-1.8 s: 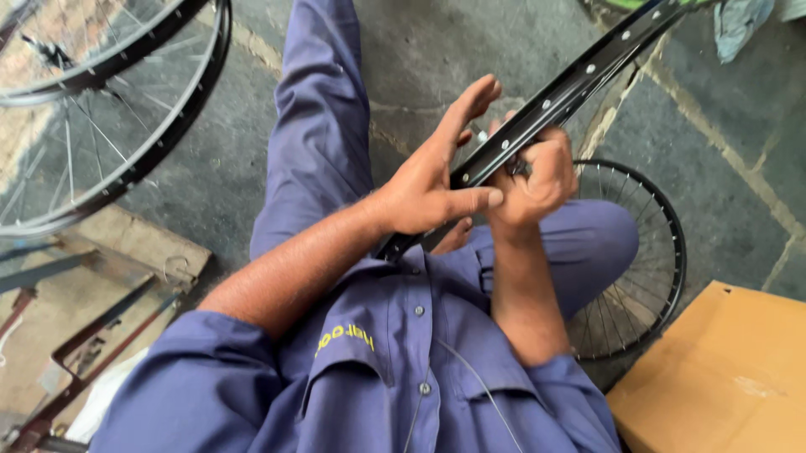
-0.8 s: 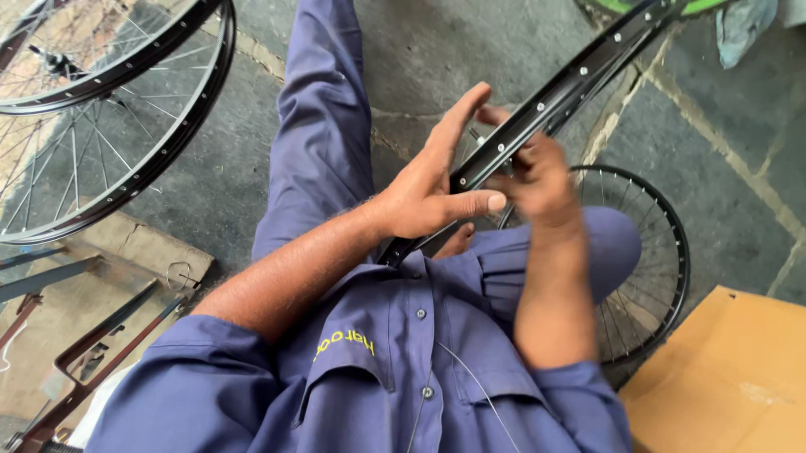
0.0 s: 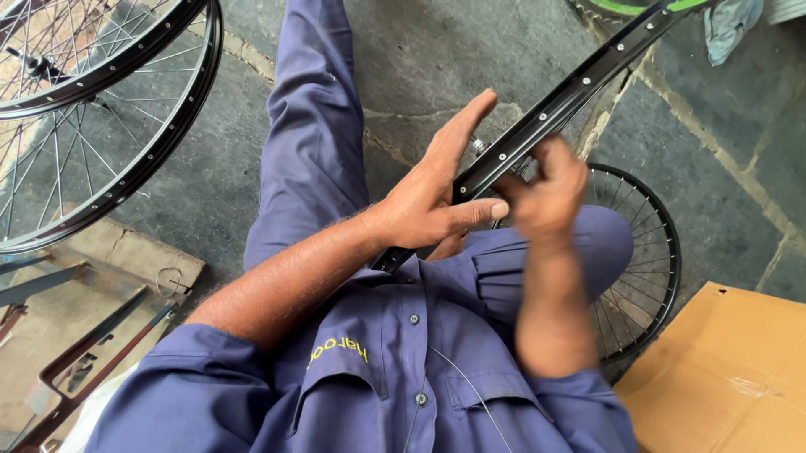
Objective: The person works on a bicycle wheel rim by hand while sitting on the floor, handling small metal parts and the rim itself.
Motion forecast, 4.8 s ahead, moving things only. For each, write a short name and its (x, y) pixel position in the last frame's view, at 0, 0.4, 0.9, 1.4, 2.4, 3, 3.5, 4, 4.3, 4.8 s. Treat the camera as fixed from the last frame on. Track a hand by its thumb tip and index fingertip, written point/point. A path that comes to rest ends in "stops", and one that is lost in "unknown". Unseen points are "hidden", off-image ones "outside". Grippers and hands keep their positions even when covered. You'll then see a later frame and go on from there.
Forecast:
black spoked bicycle wheel: (529, 132) (530, 136) (534, 140) (527, 145) (523, 146) (528, 155) (531, 148) (536, 157) stops
round metal spoke key: (529, 169) (530, 171) (532, 174) (537, 160) hidden hidden (524, 182) (524, 189) (524, 193) (522, 182)
left hand: (501, 217)/(484, 97) (501, 222)/(488, 106) (502, 220)/(487, 100) (481, 193)/(528, 85) (471, 229)/(475, 113) (471, 236)/(482, 125) (468, 230)/(479, 115) (472, 235)/(492, 126) (468, 234)/(486, 122) (473, 232)/(487, 121)
right hand: (486, 172)/(503, 142) (469, 149)/(485, 126) (491, 175)/(507, 152) (522, 173)/(529, 155) (518, 178)/(514, 146) (480, 158)/(494, 131) (483, 151)/(514, 165) (536, 193)/(503, 157) (499, 170)/(526, 156) (492, 160)/(499, 137)

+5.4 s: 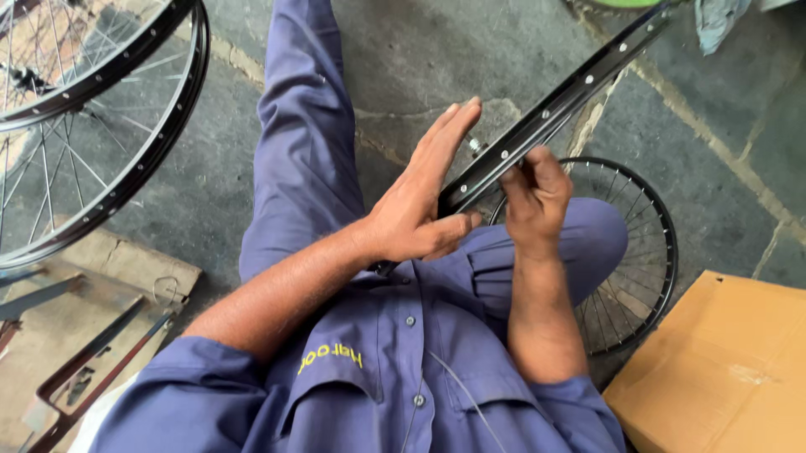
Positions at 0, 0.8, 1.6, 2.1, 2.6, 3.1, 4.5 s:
black spoked bicycle wheel: (524, 141) (506, 136) (464, 180) (467, 161) (533, 132) (577, 122) (503, 143)
round metal spoke key: (524, 166) hidden hidden (346, 207) hidden hidden (496, 155)
left hand: (467, 219)/(470, 104) (445, 216)/(486, 126) (442, 166)/(444, 159) (470, 170)/(477, 167) (514, 146)/(542, 100) (536, 142)/(608, 41) (427, 201)/(459, 101)
right hand: (507, 159)/(514, 146) (475, 160)/(512, 185) (566, 170)/(588, 203) (441, 232)/(446, 213) (345, 259)/(333, 243) (347, 235)/(347, 236) (480, 166)/(505, 156)

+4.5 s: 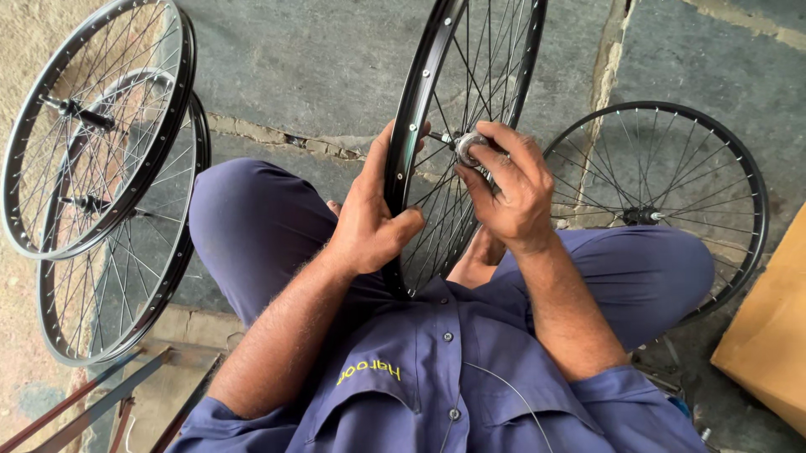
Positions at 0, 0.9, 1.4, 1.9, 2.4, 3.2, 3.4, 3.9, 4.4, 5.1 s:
black spoked bicycle wheel: (463, 138) (465, 122) (459, 122) (446, 123) (448, 124) (447, 124) (440, 128) stops
round metal spoke key: (471, 148) (453, 146) (466, 134) (463, 142) (459, 152) (463, 152) (460, 146) (462, 152) (452, 137) (444, 148)
left hand: (410, 216)/(404, 116) (421, 220)/(411, 121) (433, 226)/(412, 114) (433, 229)/(406, 116) (433, 225)/(401, 114) (427, 224)/(398, 115) (426, 228)/(395, 119) (425, 225)/(395, 121) (427, 230)/(391, 122) (423, 179)/(407, 72)
right hand: (457, 165)/(475, 148) (447, 162)/(462, 140) (467, 126)/(451, 118) (459, 139)/(447, 118) (433, 133)/(455, 130) (432, 135)/(452, 131) (448, 141)/(463, 129) (428, 142)/(450, 129) (450, 144)/(442, 119) (443, 172)/(442, 157)

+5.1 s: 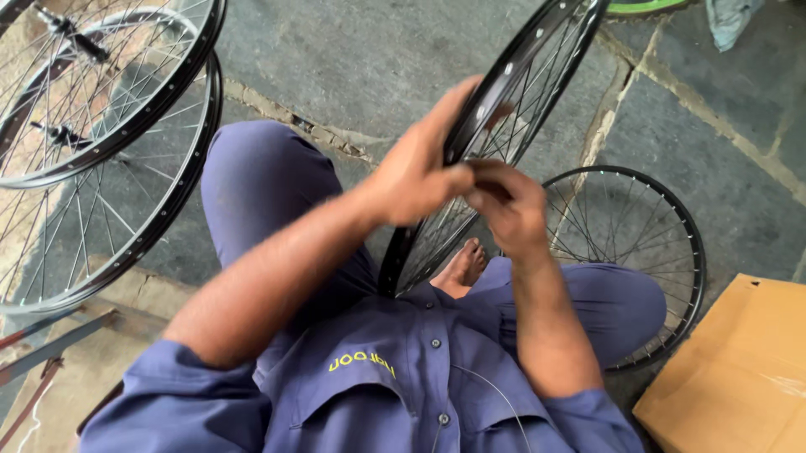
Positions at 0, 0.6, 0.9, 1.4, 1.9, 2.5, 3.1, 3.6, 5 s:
black spoked bicycle wheel: (494, 141) (485, 139) (482, 143) (476, 140) (477, 144) (481, 145) (485, 142) (482, 148) (485, 148)
round metal spoke key: (491, 159) (481, 164) (487, 172) (489, 179) hidden hidden (491, 182) (499, 186) hidden
left hand: (464, 180)/(482, 79) (465, 223)/(457, 126) (469, 227)/(460, 128) (470, 221)/(457, 128) (474, 218)/(458, 126) (476, 208)/(456, 126) (476, 221)/(463, 130) (477, 220)/(463, 131) (482, 225)/(466, 144)
right hand: (472, 181)/(471, 167) (489, 169)/(487, 150) (461, 181)/(467, 157) (448, 164)/(479, 161) (484, 177)/(483, 142) (454, 158)/(462, 132) (469, 183)/(491, 169) (466, 176)/(486, 157) (495, 187)/(480, 158)

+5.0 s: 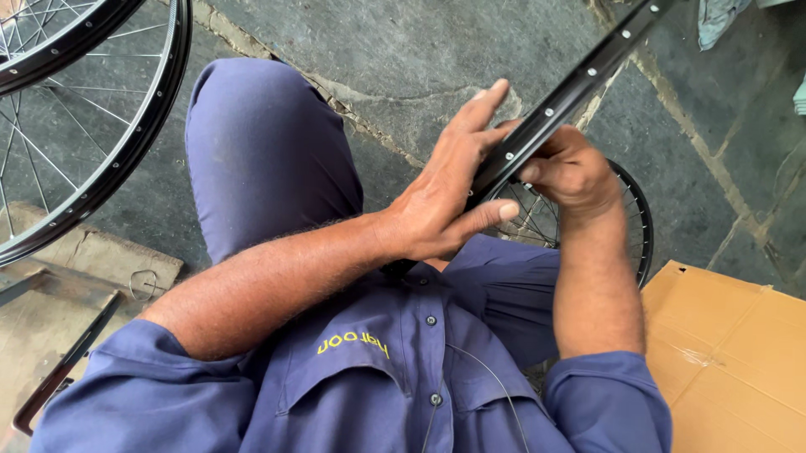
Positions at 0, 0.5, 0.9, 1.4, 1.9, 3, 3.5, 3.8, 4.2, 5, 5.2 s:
black spoked bicycle wheel: (531, 133) (529, 132) (528, 134) (523, 138) (496, 129) (486, 121) (490, 121) (488, 119) (489, 122) (487, 124) (493, 121)
left hand: (513, 216)/(512, 125) (512, 219)/(471, 97) (512, 218)/(471, 93) (536, 169)/(529, 48) (458, 213)/(475, 101) (478, 218)/(457, 108) (482, 211)/(460, 109) (478, 209)/(459, 105) (479, 213)/(461, 106) stops
right hand: (522, 174)/(506, 137) (481, 155)/(484, 127) (506, 169)/(496, 136) (526, 165)/(509, 147) (495, 160)/(506, 139) (476, 150)/(474, 111) (448, 126)/(459, 93) (459, 149)/(475, 120) (482, 149)/(495, 122) (463, 159)/(465, 126) (454, 160)/(451, 127)

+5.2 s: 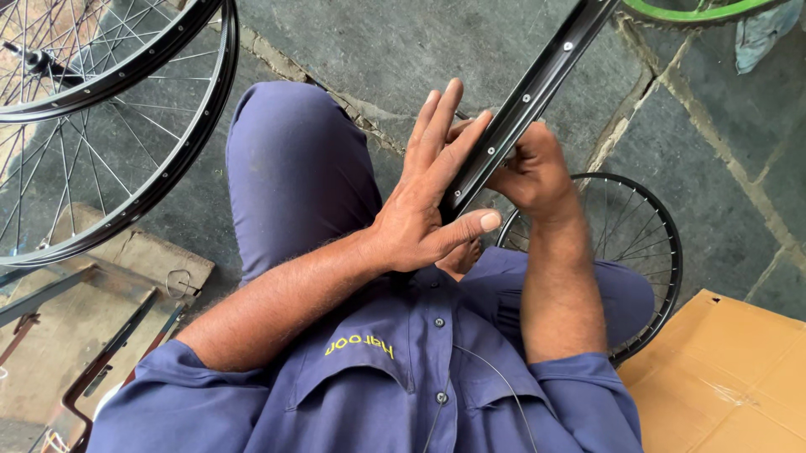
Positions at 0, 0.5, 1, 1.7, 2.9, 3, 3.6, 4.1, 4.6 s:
left hand: (495, 222)/(476, 124) (496, 221)/(479, 124) (490, 213)/(472, 120) (488, 210)/(468, 117) (488, 214)/(470, 120) (489, 214)/(469, 119) (490, 217)/(476, 119) (513, 149)/(516, 18) (485, 225)/(483, 117)
right hand: (470, 171)/(468, 139) (472, 144)/(468, 123) (481, 160)/(487, 136) (472, 151)/(488, 123) (495, 162)/(494, 119) (471, 155)/(489, 128) (480, 159)/(493, 126) (489, 149)/(480, 149) (507, 150)/(505, 127)

